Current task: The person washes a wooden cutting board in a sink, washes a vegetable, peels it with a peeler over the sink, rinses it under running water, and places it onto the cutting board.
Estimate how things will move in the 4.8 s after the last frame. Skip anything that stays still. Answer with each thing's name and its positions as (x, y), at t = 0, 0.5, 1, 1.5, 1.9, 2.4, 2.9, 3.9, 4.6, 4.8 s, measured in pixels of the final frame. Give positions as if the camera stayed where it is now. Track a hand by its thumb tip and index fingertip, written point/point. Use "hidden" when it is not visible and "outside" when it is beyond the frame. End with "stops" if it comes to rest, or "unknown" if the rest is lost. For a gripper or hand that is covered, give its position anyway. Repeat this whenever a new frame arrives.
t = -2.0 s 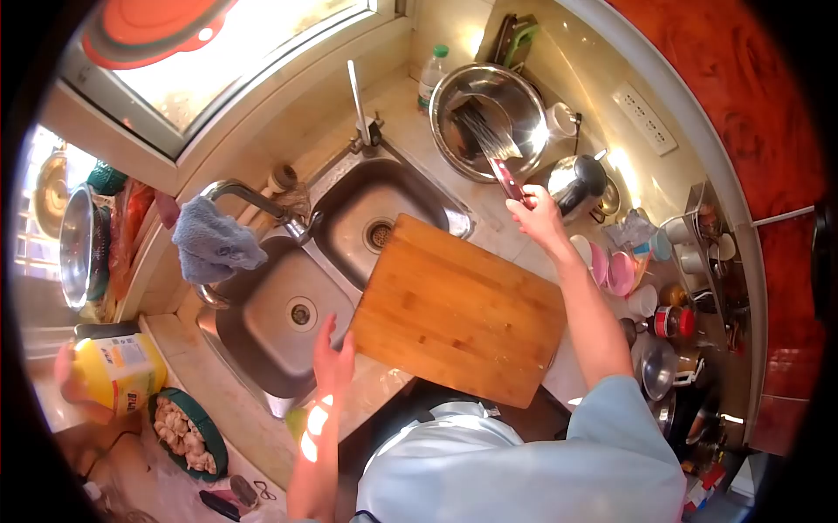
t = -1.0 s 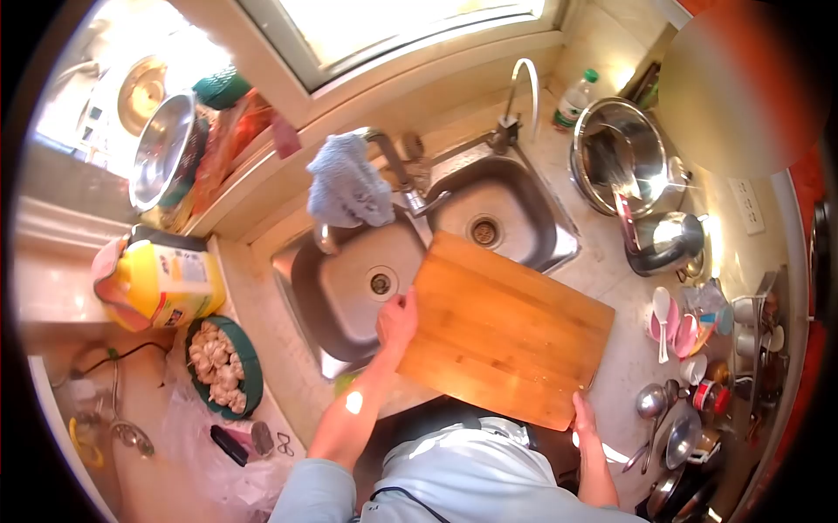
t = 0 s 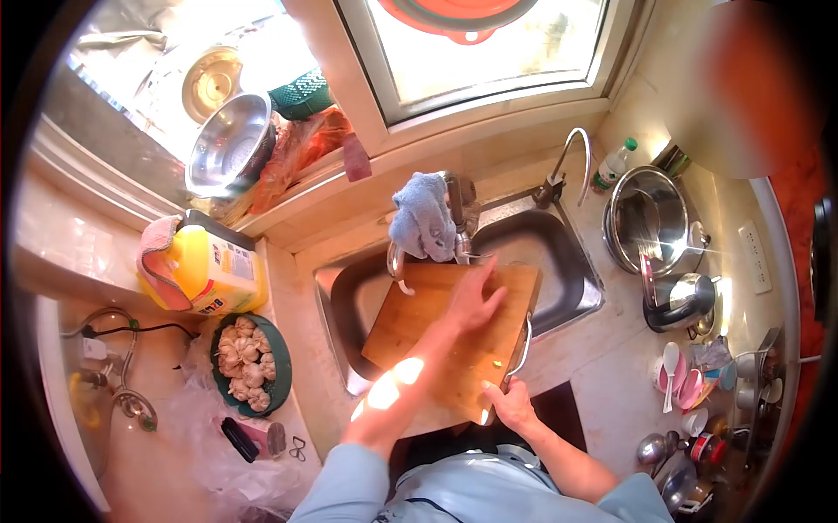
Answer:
wooden cutting board: (454, 333) (465, 334) (454, 333) (460, 331) (449, 331) (444, 328) (448, 328) (482, 334) (471, 335) (487, 335)
curved chrome faucet spout: (412, 222) (447, 241) (481, 241) stops
left hand: (502, 290)/(496, 264) (427, 290)/(441, 277) (536, 271)/(535, 247) (468, 312)/(464, 289) (460, 335)/(460, 315) (486, 261)/(501, 265) (452, 352)/(445, 328) (452, 273)/(428, 260) (426, 345)/(412, 328) (416, 313)/(404, 306)
right hand: (485, 386)/(489, 384) (521, 340)/(517, 331) (526, 335)/(522, 326) (528, 334)/(518, 322) (530, 334)/(516, 324) (529, 321)/(515, 316) (531, 324)/(518, 317) (545, 397)/(538, 368) (546, 388)/(538, 359) (564, 396)/(554, 366)

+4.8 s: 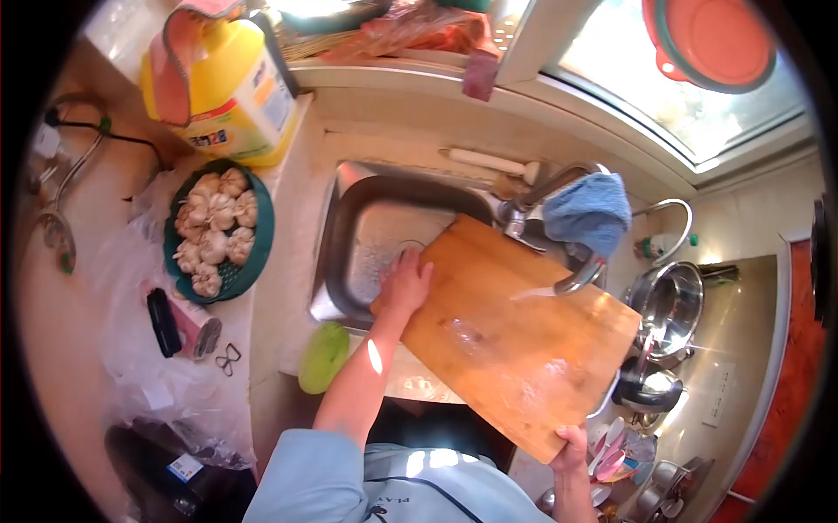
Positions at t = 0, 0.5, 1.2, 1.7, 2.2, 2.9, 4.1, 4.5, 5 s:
wooden cutting board: (511, 332) (486, 323) (506, 347) (520, 361) (519, 351) (518, 383) (519, 402) (514, 398) (523, 394)
curved chrome faucet spout: (594, 248) (594, 248) (594, 248) (594, 248) (594, 248) (594, 248) (594, 248) (581, 254) (524, 197)
left hand: (432, 265)/(419, 250) (590, 360)/(600, 332) (545, 260)/(534, 263) (492, 287)/(491, 272) (442, 292)/(434, 279) (453, 263)/(448, 257) (557, 336)/(551, 323) (562, 283)/(562, 260) (429, 252)/(430, 210)
right hand: (561, 429)/(557, 394) (531, 417)/(532, 389) (547, 443)/(549, 409) (562, 469)/(573, 429) (565, 457)/(570, 420) (576, 478)/(578, 446) (510, 483)/(497, 483) (532, 466)/(530, 479) (537, 249)/(551, 228)

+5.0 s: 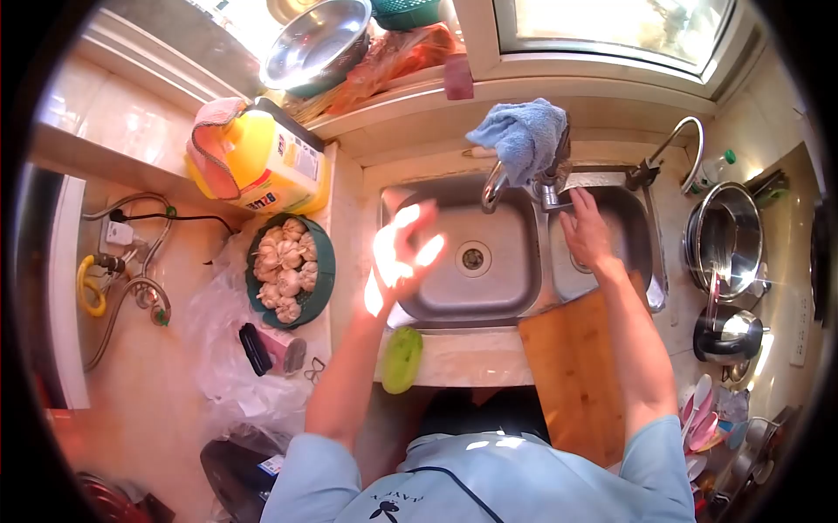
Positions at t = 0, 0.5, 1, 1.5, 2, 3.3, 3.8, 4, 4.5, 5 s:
green zucchini: (402, 360) (446, 312) (485, 238) (458, 203) (470, 229) (474, 242) (467, 239) (479, 239) (472, 234) (484, 242)
left hand: (442, 241)/(431, 206) (462, 309)/(439, 285) (494, 205)/(494, 206) (455, 187)/(442, 201) (450, 204)/(463, 205) (451, 212)/(478, 211) (438, 218)/(468, 216) (454, 218)/(468, 223) (478, 208)/(478, 204) (484, 218)/(482, 213)
right hand: (564, 214)/(573, 190) (536, 251)/(551, 225) (497, 219)/(502, 223) (470, 202)/(477, 205) (488, 217)/(472, 229) (475, 213)/(478, 203) (491, 214)/(489, 213) (486, 219)/(475, 220) (478, 241)/(489, 221) (496, 217)/(500, 212)

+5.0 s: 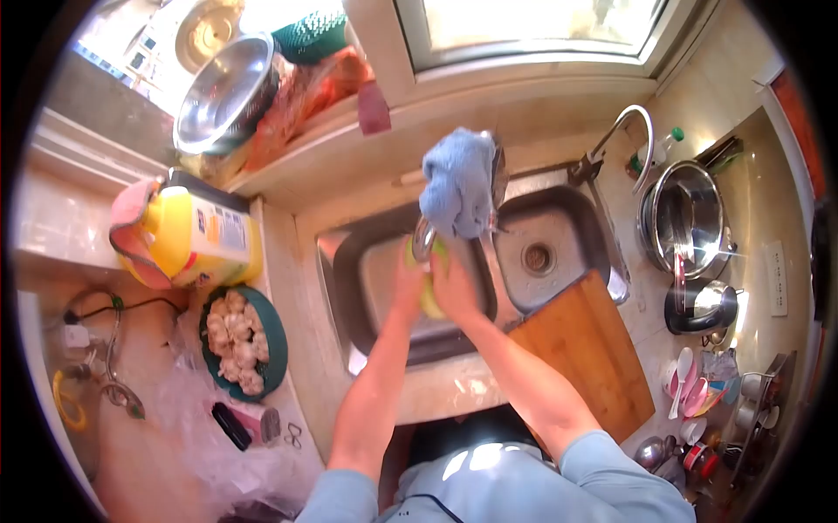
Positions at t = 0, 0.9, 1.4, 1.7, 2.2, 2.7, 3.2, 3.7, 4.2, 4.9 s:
green zucchini: (429, 277) (430, 272) (412, 321) (405, 329) (382, 342) (396, 342) (399, 342) (391, 349) (380, 364) (379, 358)
small metal peeler: (292, 435) (292, 435) (292, 435) (292, 435) (310, 442) (416, 360) (406, 355) (392, 347) (440, 292) (389, 349)
left hand: (423, 254)/(421, 246) (408, 268)/(440, 257) (401, 311)/(416, 308) (387, 322)/(406, 318) (366, 336)/(387, 331) (375, 338)/(396, 328) (375, 330)/(391, 324) (362, 333)/(383, 334) (350, 346)/(370, 347) (356, 342)/(371, 342)
right hand: (436, 253)/(440, 244) (514, 216)/(515, 231) (439, 280)/(444, 266) (292, 454)/(287, 448) (309, 452)/(305, 444) (409, 359)/(415, 359) (402, 353)/(411, 349) (385, 353)/(392, 345) (439, 286)/(447, 285) (389, 350)/(398, 348)

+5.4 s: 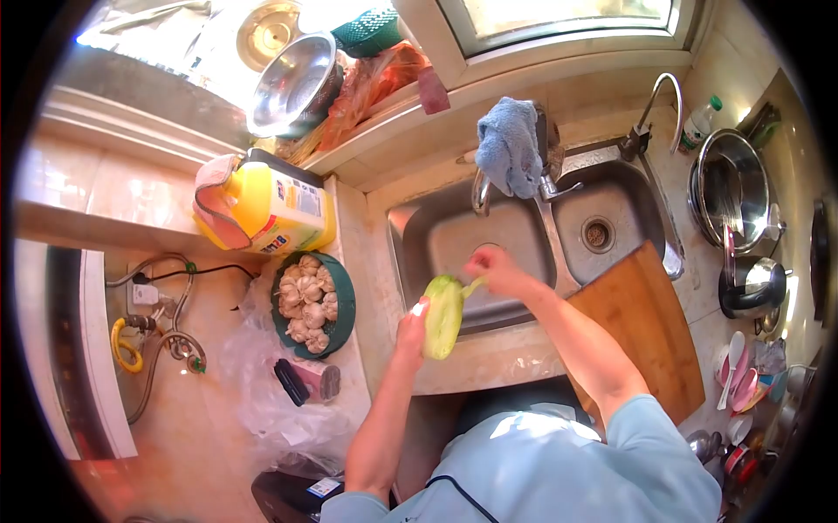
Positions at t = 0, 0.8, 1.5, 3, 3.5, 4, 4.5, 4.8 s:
green zucchini: (441, 316) (432, 317) (441, 332) (451, 327) (433, 334) (436, 324) (445, 351) (436, 327)
small metal peeler: (469, 280) (465, 279) (461, 279) (452, 329) (452, 337) (451, 344) (485, 266) (476, 285)
left hand: (424, 299)/(437, 303) (409, 304)/(439, 301) (423, 326)/(438, 321) (421, 307)/(453, 301) (399, 324)/(433, 311) (410, 309)/(442, 299) (413, 335)/(455, 325) (404, 321)/(436, 306)
right hand: (470, 268)/(474, 272) (501, 271)/(503, 265) (455, 280)/(460, 284) (449, 319)/(460, 321) (494, 264)/(496, 260) (448, 330)/(462, 336) (482, 277)/(486, 274) (478, 281)/(480, 279)

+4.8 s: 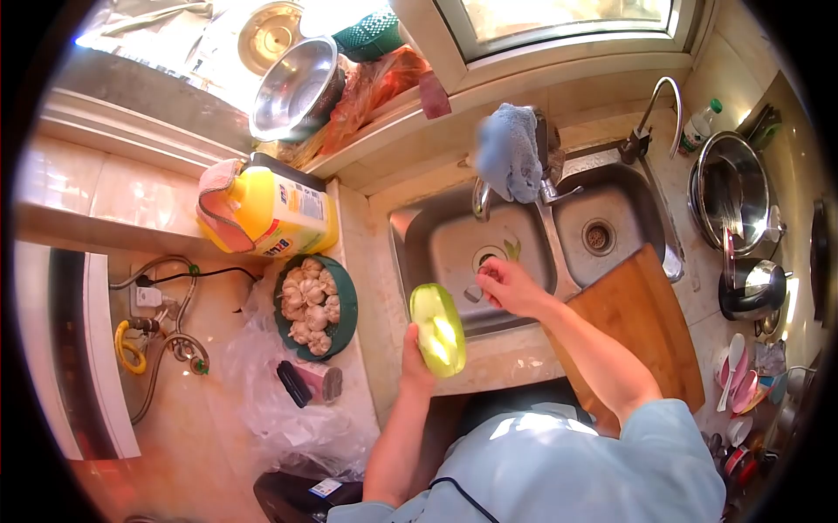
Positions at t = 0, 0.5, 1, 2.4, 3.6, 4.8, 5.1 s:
green zucchini: (437, 329) (452, 336) (440, 333) (448, 313) (444, 318) (455, 326) (437, 329)
small metal peeler: (477, 288) (469, 297) (477, 297) (465, 323) (461, 342) (460, 292) (501, 243)
left hand: (405, 324)/(438, 309) (432, 323)/(462, 315) (416, 323)/(447, 307) (420, 297)/(456, 291) (424, 303)/(449, 297) (429, 304)/(470, 300) (412, 320)/(437, 306)
right hand: (478, 284)/(480, 282) (467, 289)/(471, 293) (478, 292)/(478, 292) (468, 308)/(467, 307) (457, 327)/(462, 332) (461, 275)/(464, 280) (505, 258)/(508, 254)

